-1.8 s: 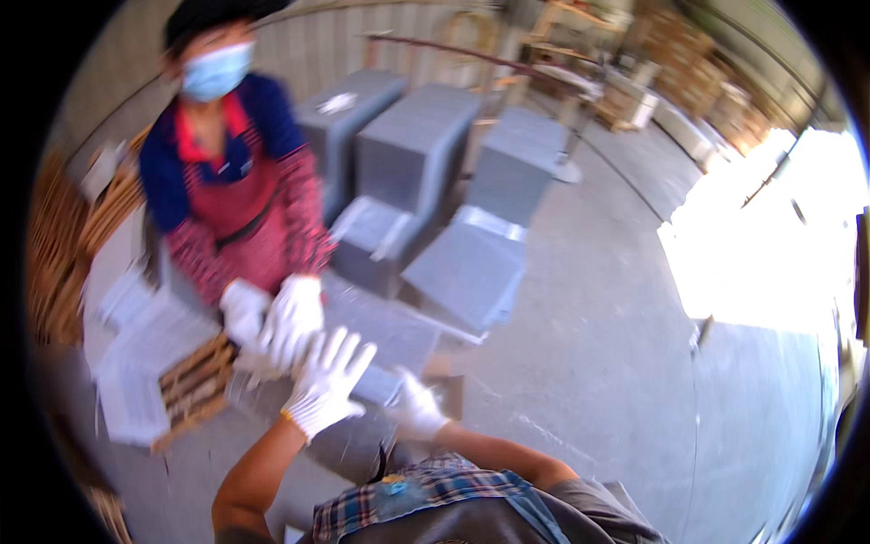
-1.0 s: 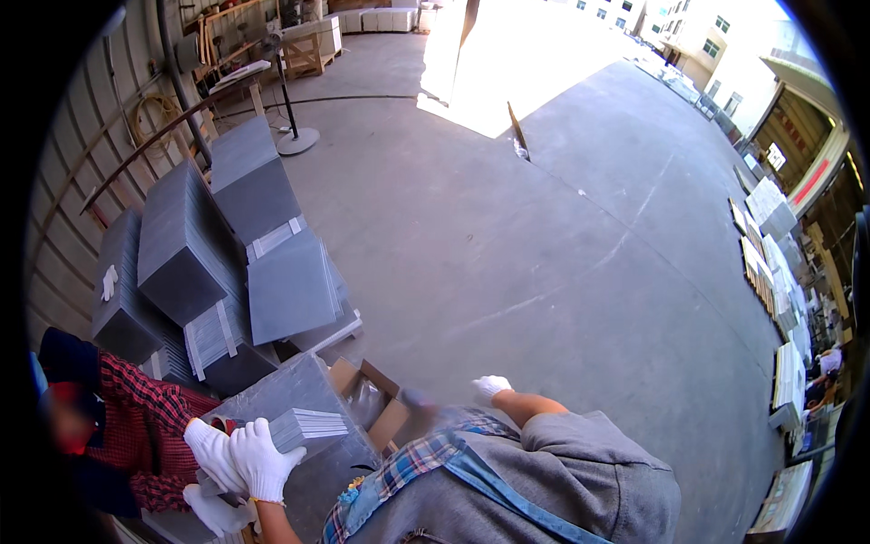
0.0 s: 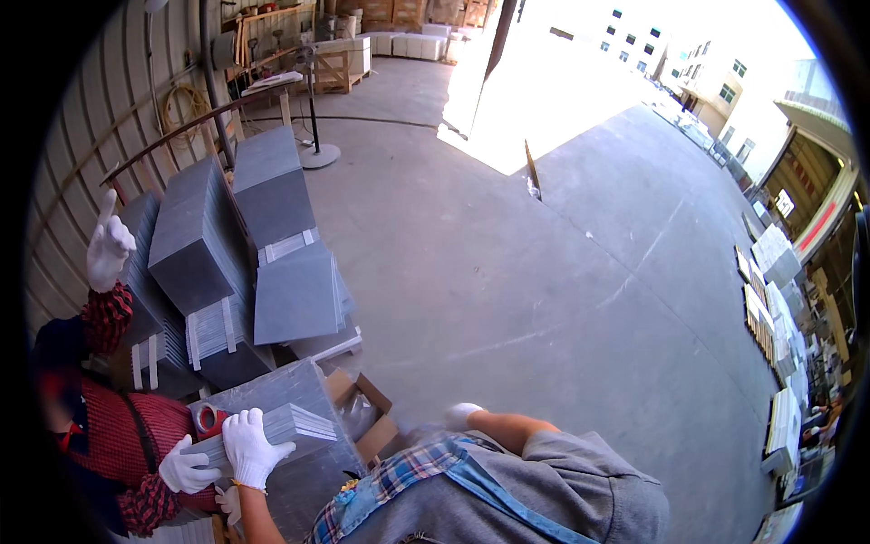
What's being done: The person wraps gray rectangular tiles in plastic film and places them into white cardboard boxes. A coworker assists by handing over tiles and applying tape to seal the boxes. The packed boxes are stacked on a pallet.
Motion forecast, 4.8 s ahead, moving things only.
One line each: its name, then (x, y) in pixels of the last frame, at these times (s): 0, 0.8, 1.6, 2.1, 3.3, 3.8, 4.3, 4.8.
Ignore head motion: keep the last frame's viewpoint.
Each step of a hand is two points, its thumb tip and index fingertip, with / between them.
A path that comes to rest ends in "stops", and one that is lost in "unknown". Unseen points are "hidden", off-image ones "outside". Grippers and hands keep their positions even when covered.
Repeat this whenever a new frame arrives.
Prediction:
stack of gray rectangular tiles: (261, 439) (263, 441) (258, 452) (260, 447) (267, 463) (252, 445) stops
right hand: (448, 427)/(449, 423) (420, 416)/(417, 416) (331, 421)/(335, 420) (325, 398)/(319, 405) (320, 415)/(319, 408) (298, 389)/(294, 390) (282, 401)/(284, 391) (282, 403)/(285, 384)

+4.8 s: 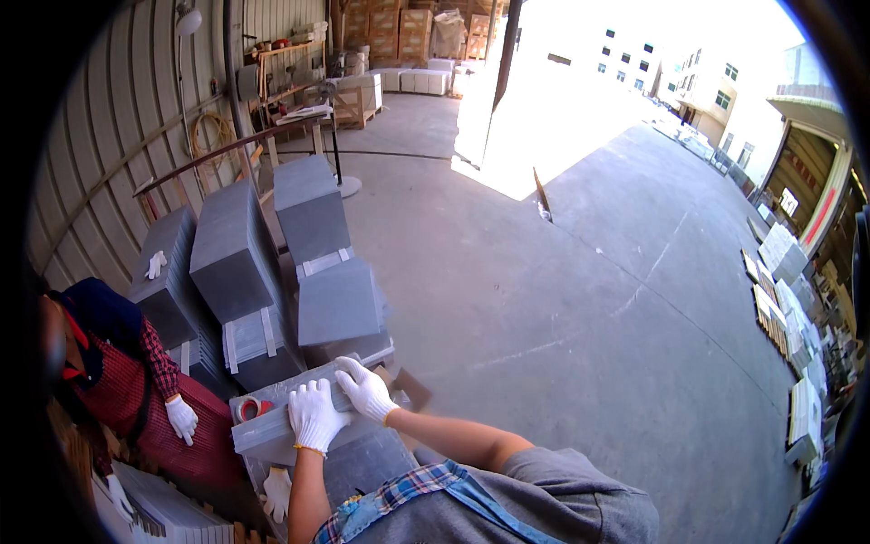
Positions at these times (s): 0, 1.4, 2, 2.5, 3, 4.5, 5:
right hand: (339, 375)/(340, 360) (357, 418)/(351, 359) (354, 417)/(350, 382) (352, 418)/(347, 370) (354, 416)/(347, 380) (360, 415)/(355, 372) (357, 456)/(346, 452)

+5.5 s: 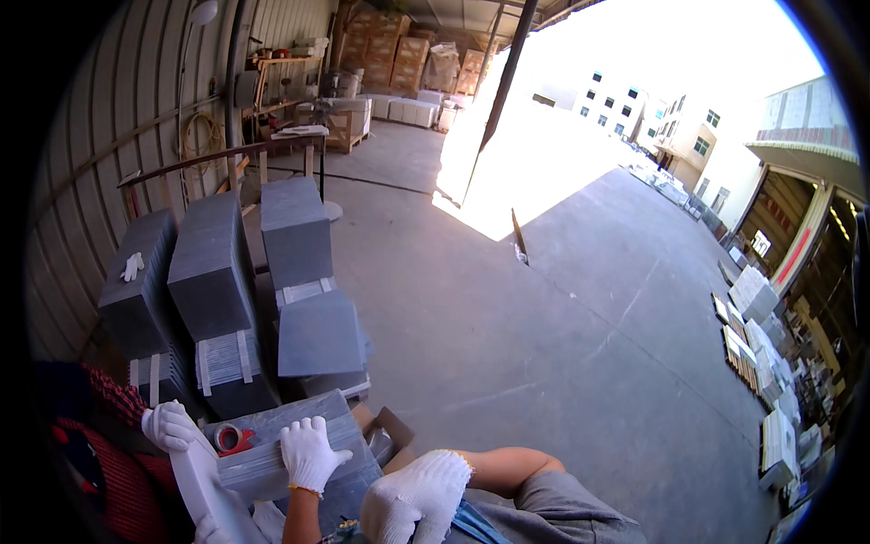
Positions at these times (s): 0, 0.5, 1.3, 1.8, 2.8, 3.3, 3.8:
left hand: (350, 453)/(319, 428) (345, 448)/(318, 427) (348, 451)/(321, 429) (347, 453)/(321, 430) (325, 464)/(293, 435) stops
right hand: outside (360, 488)/(333, 466) (349, 449)/(329, 413) (352, 448)/(333, 413) (352, 448)/(332, 413) (561, 222)/(586, 214) (393, 422)/(385, 379)

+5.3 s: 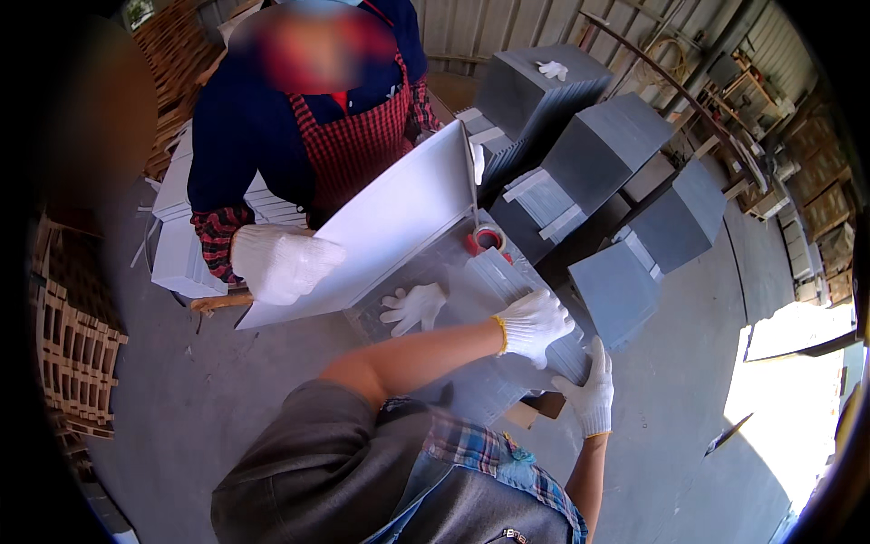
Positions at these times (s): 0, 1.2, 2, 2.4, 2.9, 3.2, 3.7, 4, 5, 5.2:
stack of gray rectangular tiles: (523, 313) (523, 326) (545, 327) (528, 320) (534, 313) (527, 321) (518, 336) (528, 337) (526, 331) (525, 330)
left hand: (539, 356)/(554, 327) (535, 361)/(548, 330) (540, 355)/(557, 321) (539, 349)/(555, 317) (544, 351)/(561, 317) (537, 357)/(553, 326) (526, 372)/(540, 339) (526, 371)/(543, 338) stops
right hand: (559, 384)/(599, 339) (538, 376)/(572, 357) (550, 373)/(581, 358) (547, 366)/(591, 345) (553, 366)/(590, 347) (546, 372)/(582, 352) (532, 378)/(564, 362) (535, 382)/(566, 363) (533, 375)/(575, 358) (532, 374)/(574, 357)

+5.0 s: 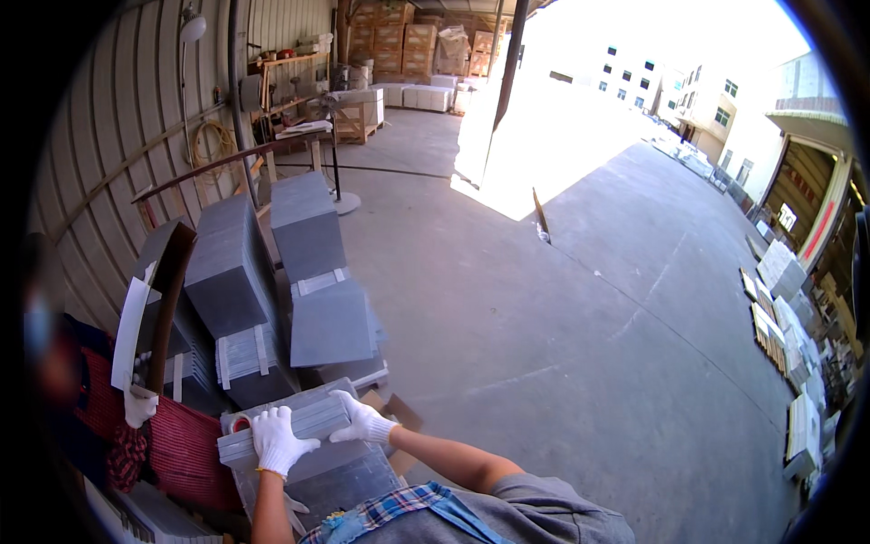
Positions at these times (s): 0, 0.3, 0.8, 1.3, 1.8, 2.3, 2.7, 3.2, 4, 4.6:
stack of gray rectangular tiles: (285, 432) (284, 432) (285, 431) (288, 432) (305, 426) (324, 425) (326, 425) hidden hidden hidden
white cardboard box: (152, 310) (152, 310) (152, 310) (152, 310) (152, 310) (152, 310) (132, 455) (178, 405) (251, 380) (241, 367)
left hand: (316, 443)/(288, 417) (316, 443)/(287, 417) (316, 443)/(288, 417) (324, 441)/(295, 403) (327, 450)/(300, 428) (130, 430)/(90, 422) unknown
right hand: (333, 438)/(332, 392) (333, 437)/(333, 393) (332, 437)/(334, 398) (334, 435)/(337, 397) (341, 433)/(340, 399) (340, 431)/(340, 394) (339, 437)/(337, 400) (345, 405)/(338, 391) (340, 418)/(336, 413) (346, 424)/(339, 413)

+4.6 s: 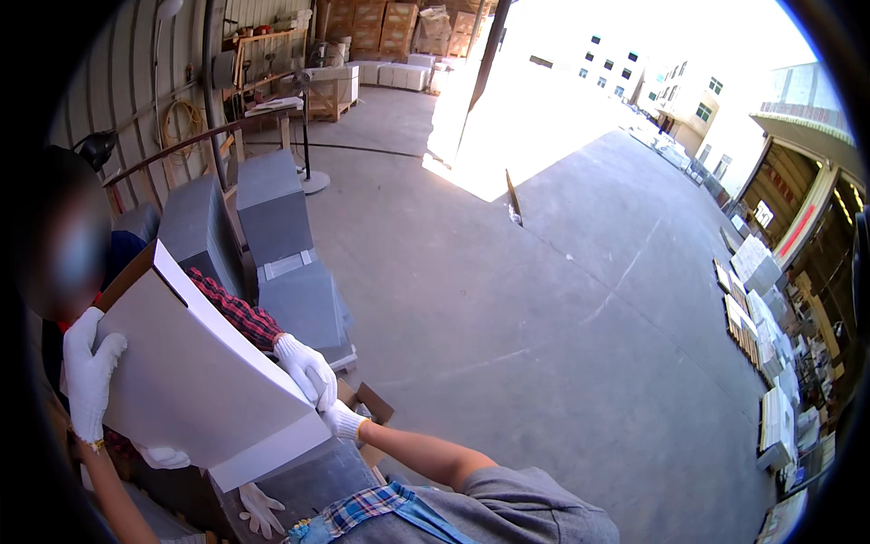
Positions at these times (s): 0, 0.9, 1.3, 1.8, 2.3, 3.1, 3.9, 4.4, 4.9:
white cardboard box: (204, 370) (194, 372) (187, 376) (187, 370) (186, 369) (193, 366) (186, 386) (190, 385) (194, 391)
left hand: (115, 335)/(108, 333) (123, 332)/(111, 311) (125, 321)/(110, 309) (117, 339)/(108, 325) (105, 329)/(99, 328) (118, 346)/(113, 340) (133, 336)/(120, 336) (148, 351)/(128, 352) (136, 371)/(126, 378)
right hand: (312, 413)/(305, 402) (317, 396)/(306, 398) (316, 395)/(305, 397) (314, 403)/(306, 397) (315, 395)/(307, 389) (314, 402)/(301, 397) (314, 402)/(305, 387) (306, 382)/(301, 364) (310, 411)/(300, 402)

